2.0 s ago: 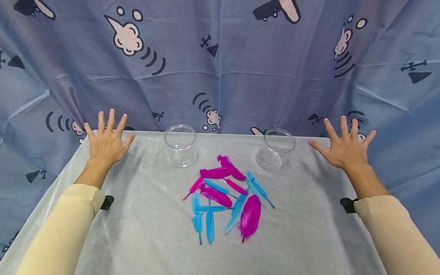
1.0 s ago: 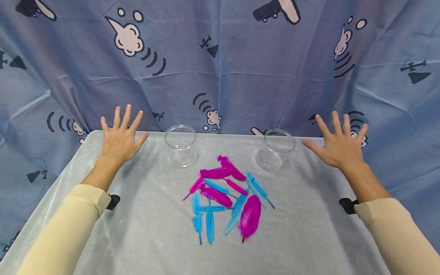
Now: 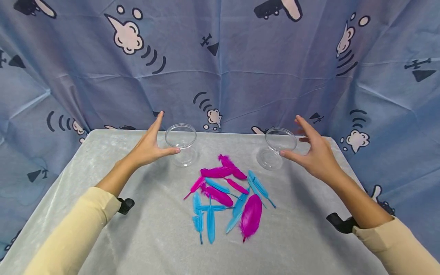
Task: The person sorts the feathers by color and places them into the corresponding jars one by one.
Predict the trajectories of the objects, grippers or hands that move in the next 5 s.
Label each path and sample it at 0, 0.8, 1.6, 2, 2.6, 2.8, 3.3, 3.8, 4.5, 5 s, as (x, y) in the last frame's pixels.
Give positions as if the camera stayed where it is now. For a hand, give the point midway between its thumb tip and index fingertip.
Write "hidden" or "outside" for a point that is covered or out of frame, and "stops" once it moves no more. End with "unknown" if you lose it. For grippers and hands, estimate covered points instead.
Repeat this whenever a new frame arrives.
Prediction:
bright blue feather: (261, 187) (261, 187) (261, 187) (261, 187) (257, 184) (258, 181) (261, 175) (260, 157) (247, 135) (230, 125)
left hand: (179, 130) (182, 133) (183, 135) stops
right hand: (293, 135) (274, 175) (268, 186) (267, 186) (267, 184) (268, 182) (271, 176) (266, 160) (253, 138) (237, 126)

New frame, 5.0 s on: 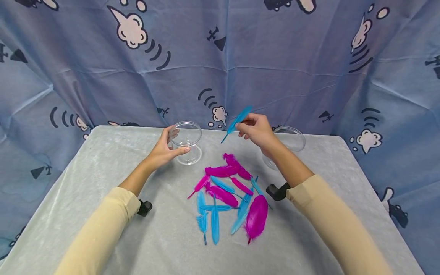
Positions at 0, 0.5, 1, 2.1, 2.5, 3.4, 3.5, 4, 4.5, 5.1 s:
bright blue feather: (236, 123) (223, 118) (210, 115) (191, 132) (187, 142) stops
right hand: (243, 125) (229, 120) (217, 118) (201, 133) (215, 134) (251, 161) (254, 164) (261, 173) stops

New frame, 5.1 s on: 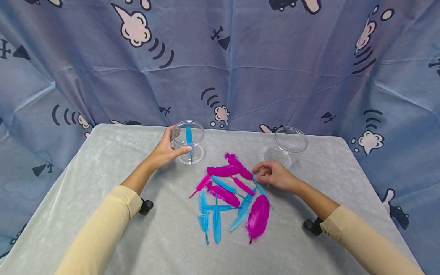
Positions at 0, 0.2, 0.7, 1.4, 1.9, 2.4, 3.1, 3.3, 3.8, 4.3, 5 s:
slim light blue feather: (261, 189) (262, 186) (263, 174) (255, 164) (243, 156) (230, 139) (209, 123) (206, 122) (200, 126) (194, 135) (195, 150)
right hand: (262, 176) (263, 173) (266, 157) (260, 149) (251, 140) (241, 125) (224, 109) (222, 110) (215, 115) (208, 124) (208, 132)

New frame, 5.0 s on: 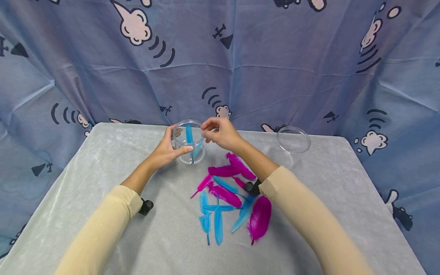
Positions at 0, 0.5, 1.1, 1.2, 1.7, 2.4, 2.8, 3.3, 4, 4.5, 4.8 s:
long blue feather: (248, 203) (248, 203) (248, 203) (248, 203) (248, 203) (248, 203) (249, 201) (249, 201) (251, 192) (257, 183) (259, 181)
right hand: (210, 132) (236, 144) (263, 169) (266, 171) (270, 175) (270, 178) (269, 180) (269, 181) (274, 174) (279, 167) (281, 162)

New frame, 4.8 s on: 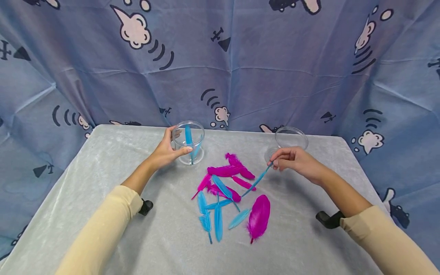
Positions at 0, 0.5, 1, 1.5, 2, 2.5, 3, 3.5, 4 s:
long blue feather: (258, 180) (248, 159) (236, 138) (224, 124) (209, 124) (197, 134) (193, 138) (191, 148) (192, 147)
right hand: (279, 162) (274, 143) (266, 123) (253, 109) (237, 110) (221, 118) (210, 126) (209, 131) (225, 142)

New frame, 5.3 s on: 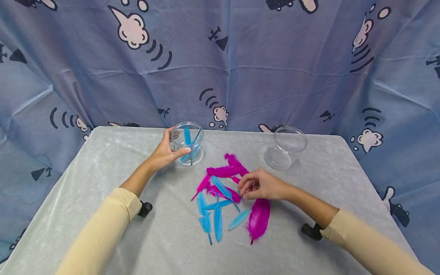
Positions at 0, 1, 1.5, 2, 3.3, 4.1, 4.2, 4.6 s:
short pale blue feather: (239, 220) (239, 220) (238, 221) (239, 214) (230, 163) (215, 138) (213, 135) (207, 130)
right hand: (249, 194) (250, 209) (250, 210) (249, 203) (244, 155) (230, 128) (228, 125) (222, 120)

